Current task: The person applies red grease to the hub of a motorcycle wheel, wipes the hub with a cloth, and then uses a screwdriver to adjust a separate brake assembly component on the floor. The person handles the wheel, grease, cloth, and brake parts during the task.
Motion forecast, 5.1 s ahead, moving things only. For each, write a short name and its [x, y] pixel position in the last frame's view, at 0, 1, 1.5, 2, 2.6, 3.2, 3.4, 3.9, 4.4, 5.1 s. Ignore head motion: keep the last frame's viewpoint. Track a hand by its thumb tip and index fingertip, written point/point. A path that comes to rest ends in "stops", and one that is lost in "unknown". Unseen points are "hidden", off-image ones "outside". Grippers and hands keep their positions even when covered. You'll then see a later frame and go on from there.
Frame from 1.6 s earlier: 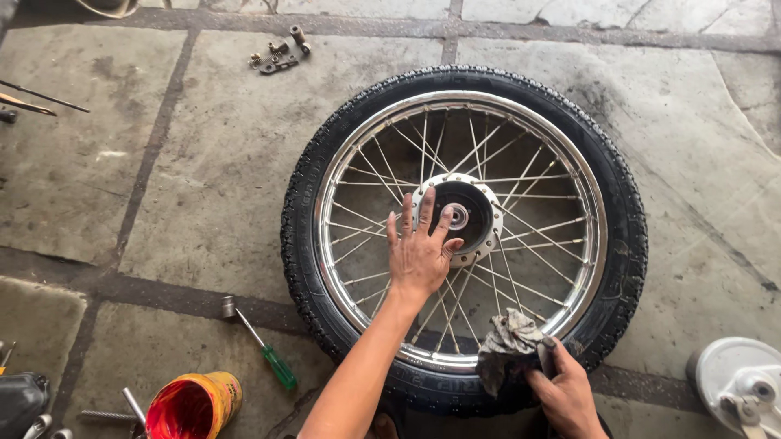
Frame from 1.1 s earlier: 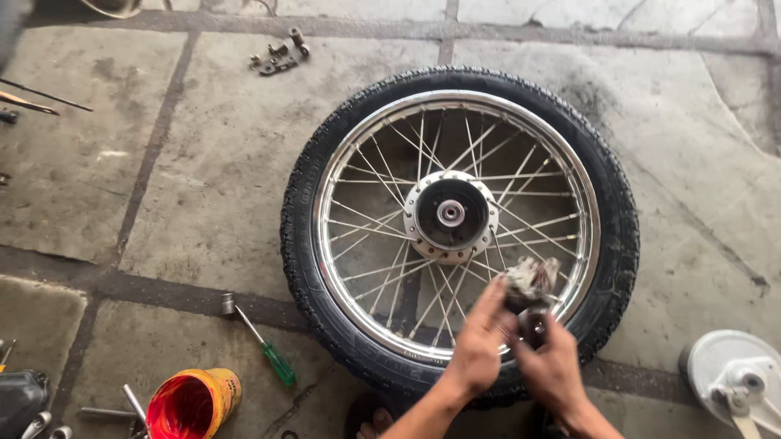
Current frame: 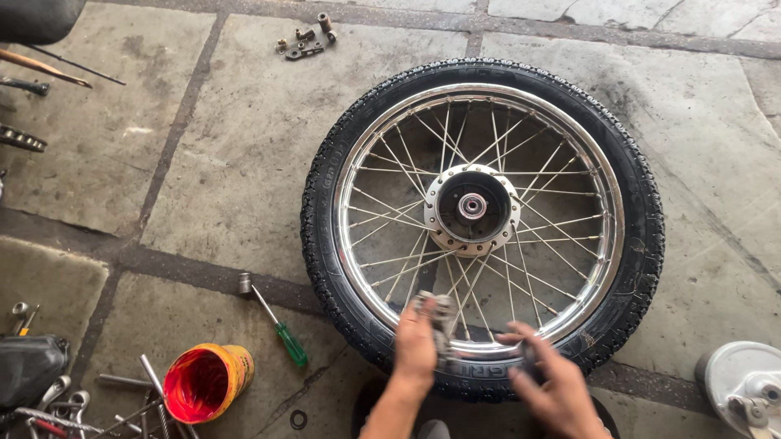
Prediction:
dirty grey cloth rag: [439, 323] [419, 319] outside stops
round silver brake backing plate: [744, 388] hidden hidden [444, 328] [322, 329] [358, 327] [358, 327] [358, 327] [360, 331] [447, 357]
green-handled screwdriver: [282, 330] [282, 330] [282, 330] [282, 330] [282, 330] [282, 330] [282, 330] [291, 359] [298, 365] [298, 365]
grey sandpaper strip: [530, 360] [497, 364] [475, 350] [475, 350] [475, 350] [475, 350] [475, 350] [475, 350] [475, 350] hidden
left hand: [428, 300]/[444, 310] [443, 299]/[429, 277] outside/[315, 437] [383, 428]/[339, 380] [310, 410]/[268, 398] outside [345, 424]/[328, 405] [324, 374]/[311, 363] [358, 363]/[353, 338] [364, 435]/[371, 426]
right hand: [512, 371]/[514, 322] [484, 390]/[484, 340] [496, 372]/[498, 333] [461, 331]/[461, 321] [372, 345]/[376, 352] [493, 356]/[470, 329] [514, 374]/[491, 344] [459, 337]/[443, 308] [382, 353]/[360, 335] [493, 289]/[487, 277]

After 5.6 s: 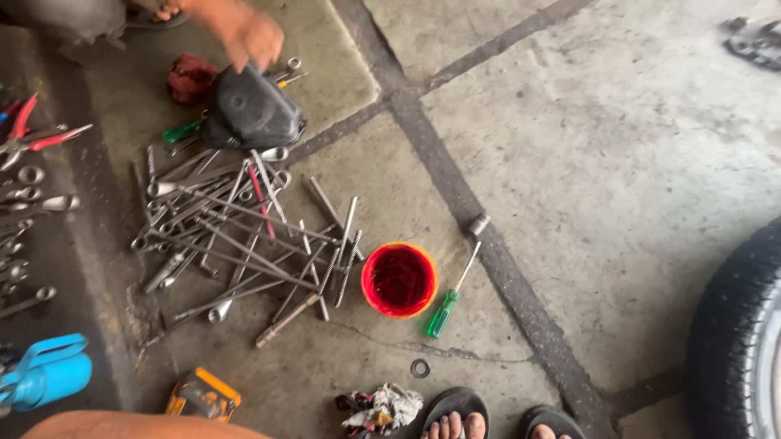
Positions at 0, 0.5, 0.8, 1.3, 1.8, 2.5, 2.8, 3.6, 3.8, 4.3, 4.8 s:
round silver brake backing plate: [621, 421] [626, 391] [629, 376] [553, 293] [541, 286] [526, 258] [523, 251] [598, 272] [622, 279] [551, 240] [559, 231]
curved metal brake shoe: hidden hidden hidden hidden hidden [574, 311] [579, 296] [591, 362] [590, 358] [589, 364] [595, 371]
curved metal brake shoe: hidden hidden hidden hidden hidden [611, 291] [619, 309] [644, 351] [640, 350] [641, 350] [649, 361]
right hand: [656, 434]/[667, 412] outside/[658, 410] outside/[667, 405] [598, 365]/[634, 319] [579, 307]/[512, 278] [595, 297]/[612, 279] [611, 321]/[614, 306] [632, 360]/[651, 325] [632, 360]/[649, 329] stops

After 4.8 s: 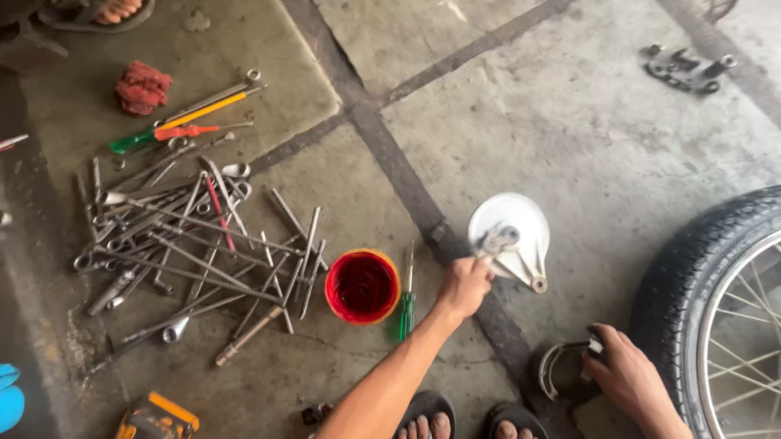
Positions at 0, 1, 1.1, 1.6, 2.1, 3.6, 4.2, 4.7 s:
round silver brake backing plate: [509, 235] [512, 229] [514, 246] [502, 251] stops
curved metal brake shoe: [550, 363] [550, 339] [547, 338] [526, 324] [506, 379] [485, 352] [424, 320] [424, 320]
curved metal brake shoe: [594, 348] [588, 372] [585, 370] [577, 366] [557, 361] [553, 371] [516, 366] [531, 347]
small dark brake spring: hidden [573, 341] [570, 343] [558, 329] [536, 331] [538, 329] [500, 342] hidden
left hand: [489, 251]/[491, 274] [502, 257]/[493, 262] [495, 277]/[489, 280] [533, 360]/[527, 310] [511, 336]/[523, 326] [482, 322]/[488, 312] [495, 333]/[499, 329] [506, 359]/[504, 343]
right hand: [581, 350]/[588, 321] [584, 353]/[588, 345] [587, 349]/[582, 342] [590, 337]/[566, 330] [554, 342]/[552, 330] [542, 339]/[542, 332] [531, 357]/[513, 338] [536, 355]/[527, 325]

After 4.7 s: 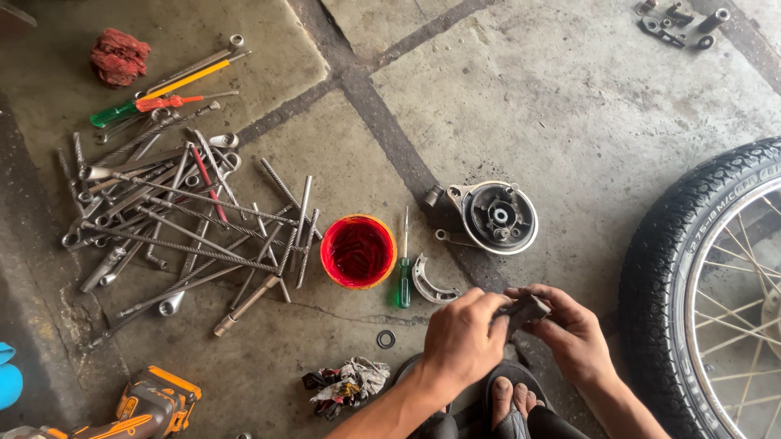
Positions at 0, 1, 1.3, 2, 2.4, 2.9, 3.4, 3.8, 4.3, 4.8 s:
curved metal brake shoe: [527, 311] [519, 334] [530, 324] [485, 324] [500, 302] [520, 306] [558, 363] [558, 343] [523, 349] [524, 301]
small dark brake spring: hidden hidden hidden hidden [484, 327] [498, 338] [519, 354] [530, 347] [513, 334] [500, 324]
left hand: [503, 322]/[501, 307] [495, 326]/[497, 312] [504, 330]/[509, 317] [470, 340]/[473, 341] [481, 329]/[482, 321] [461, 307]/[458, 301] [508, 353]/[510, 338] [514, 346]/[517, 337] [504, 342]/[512, 337] [490, 323]/[491, 317]
right hand: [531, 320]/[523, 292] [531, 324]/[514, 302] [532, 331]/[523, 305] [516, 337]/[506, 324] [517, 323]/[507, 312] [540, 322]/[516, 313] [546, 355]/[551, 325] [550, 332]/[557, 303] [534, 324]/[511, 321] [530, 325]/[528, 292]

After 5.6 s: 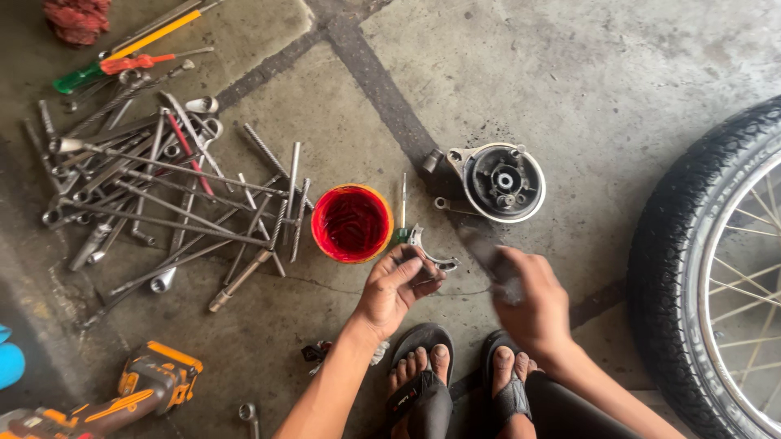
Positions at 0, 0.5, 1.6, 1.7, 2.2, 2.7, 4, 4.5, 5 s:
dirty grey cloth rag: [322, 354] [322, 354] [322, 354] [322, 354] [510, 293] [596, 268] [634, 269] [632, 274] [588, 288]
round silver brake backing plate: [504, 183] [504, 183] [504, 183] [504, 183] [504, 183] [504, 183] [585, 184] [561, 208] [557, 212]
curved metal brake shoe: [427, 257] [419, 242] hidden hidden hidden hidden hidden hidden hidden
curved metal brake shoe: [505, 276] [437, 246] hidden hidden hidden hidden hidden hidden hidden
left hand: [416, 262]/[417, 260] [428, 295]/[431, 257] [338, 407]/[319, 369] [335, 421]/[318, 380] [446, 330]/[448, 304] [427, 303]/[418, 280] [531, 201]/[524, 226] [519, 214]/[503, 231] [515, 219]/[515, 199]
right hand: [496, 284]/[500, 247] [443, 283]/[445, 238] [509, 304]/[498, 271] [500, 307]/[491, 279] [501, 303]/[481, 284] [589, 256]/[576, 268] [632, 292]/[624, 260] [636, 290]/[626, 261] [590, 289]/[584, 293]

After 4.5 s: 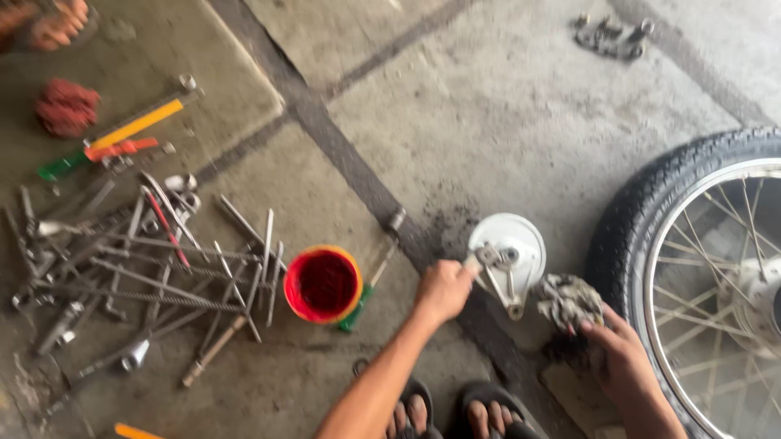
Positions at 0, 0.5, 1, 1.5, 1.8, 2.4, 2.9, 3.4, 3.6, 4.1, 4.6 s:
dirty grey cloth rag: [569, 311] [535, 328] [450, 378] stops
round silver brake backing plate: [505, 254] [502, 258] [501, 257] [501, 257] [501, 257] [499, 247] [493, 242] stops
green-handled screwdriver: [367, 290] [367, 290] [365, 279] [475, 360] [519, 344] [526, 316] [515, 284] [496, 267] [504, 275] [510, 270] [494, 286]
left hand: [470, 263]/[460, 280] [468, 268]/[465, 249] [380, 305]/[367, 281] [468, 350]/[466, 323] [481, 303]/[473, 275] [466, 260]/[451, 230] [464, 256]/[444, 227] [462, 254]/[442, 225] stops
right hand: [583, 323]/[572, 296] [543, 327]/[540, 332] [457, 384]/[446, 346] [478, 360]/[476, 322] [524, 348]/[511, 326] [540, 342]/[537, 307] [531, 309]/[518, 283] [521, 298]/[512, 276] [524, 295]/[509, 273] [527, 291]/[509, 269] [507, 300]/[497, 278]

